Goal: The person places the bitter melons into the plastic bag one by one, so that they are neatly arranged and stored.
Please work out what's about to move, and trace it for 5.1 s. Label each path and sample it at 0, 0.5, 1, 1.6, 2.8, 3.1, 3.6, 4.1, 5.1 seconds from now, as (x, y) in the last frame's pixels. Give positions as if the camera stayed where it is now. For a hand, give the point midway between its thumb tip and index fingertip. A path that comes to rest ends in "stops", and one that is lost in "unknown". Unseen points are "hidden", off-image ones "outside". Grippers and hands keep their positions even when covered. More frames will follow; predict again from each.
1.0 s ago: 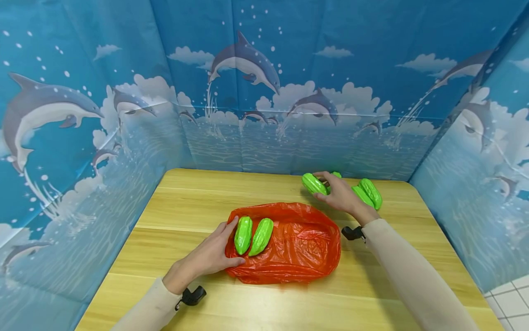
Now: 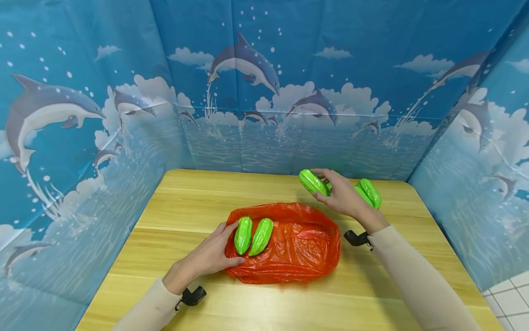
green bitter melon: (312, 183) (308, 190) (297, 208) (289, 225) (284, 236) (282, 238) stops
right hand: (320, 182) (315, 188) (303, 204) (291, 214) (287, 227) (285, 229) (284, 229) (286, 229) (298, 211)

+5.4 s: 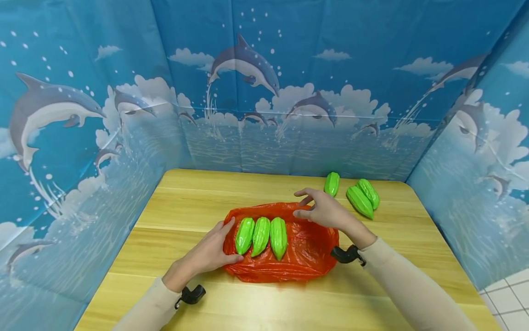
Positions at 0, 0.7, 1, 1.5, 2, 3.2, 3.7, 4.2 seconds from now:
right hand: (302, 204) (312, 190) (318, 187) (327, 181) (333, 177) (334, 179) (334, 182) (335, 184)

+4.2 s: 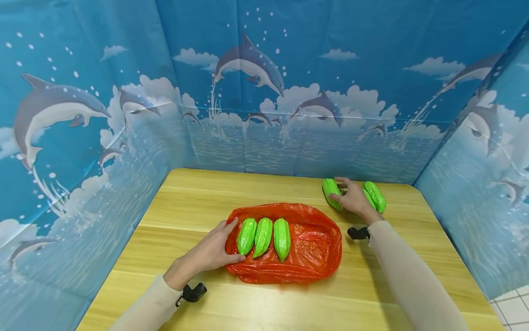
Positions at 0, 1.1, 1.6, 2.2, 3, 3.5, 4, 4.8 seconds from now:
green bitter melon: (332, 194) (334, 196) (334, 198) (334, 198) (332, 198) (333, 196) (332, 196) (318, 215)
right hand: (340, 186) (341, 188) (341, 188) (342, 190) (340, 191) (340, 190) (340, 188) (324, 203)

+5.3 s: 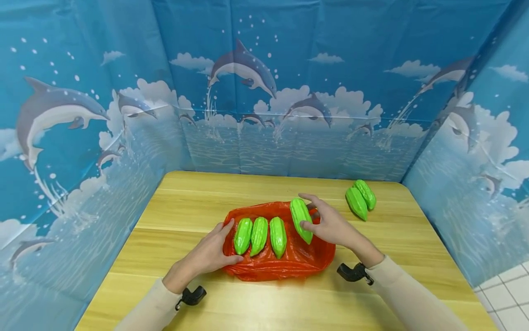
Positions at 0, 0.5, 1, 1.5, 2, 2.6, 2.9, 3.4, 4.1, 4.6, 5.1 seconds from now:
green bitter melon: (302, 220) (299, 229) (295, 233) stops
green bitter melon: (356, 203) (356, 203) (356, 203) (356, 203) (356, 203) (356, 203) (356, 203) (356, 203) (356, 203) (356, 203) (352, 192)
right hand: (307, 208) (303, 218) (299, 223) (300, 227) (304, 220) (314, 207) (319, 202) (330, 197) (340, 192) (353, 192) (362, 196)

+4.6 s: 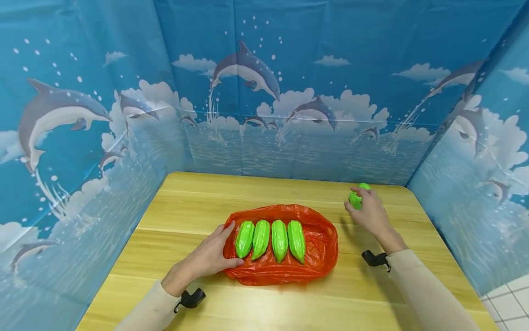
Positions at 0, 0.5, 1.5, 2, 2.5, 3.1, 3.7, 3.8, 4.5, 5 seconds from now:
green bitter melon: (356, 200) (358, 201) (349, 206) (348, 206) (346, 208) (345, 207) (346, 206) (346, 205) (342, 202) (339, 200)
right hand: (356, 196) (365, 199) (355, 207) (353, 207) (352, 205) (353, 203) (352, 202) (352, 201) (348, 200) (344, 198)

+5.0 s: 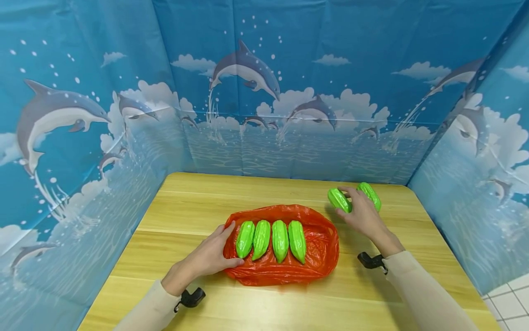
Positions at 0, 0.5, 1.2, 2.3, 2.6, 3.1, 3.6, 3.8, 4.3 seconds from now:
green bitter melon: (340, 200) (339, 201) (337, 202) (328, 200) (326, 201) (319, 208) (307, 216) (302, 218) (287, 228)
right hand: (345, 198) (345, 198) (342, 199) (333, 197) (331, 197) (323, 198) (311, 205) (305, 206) (290, 216)

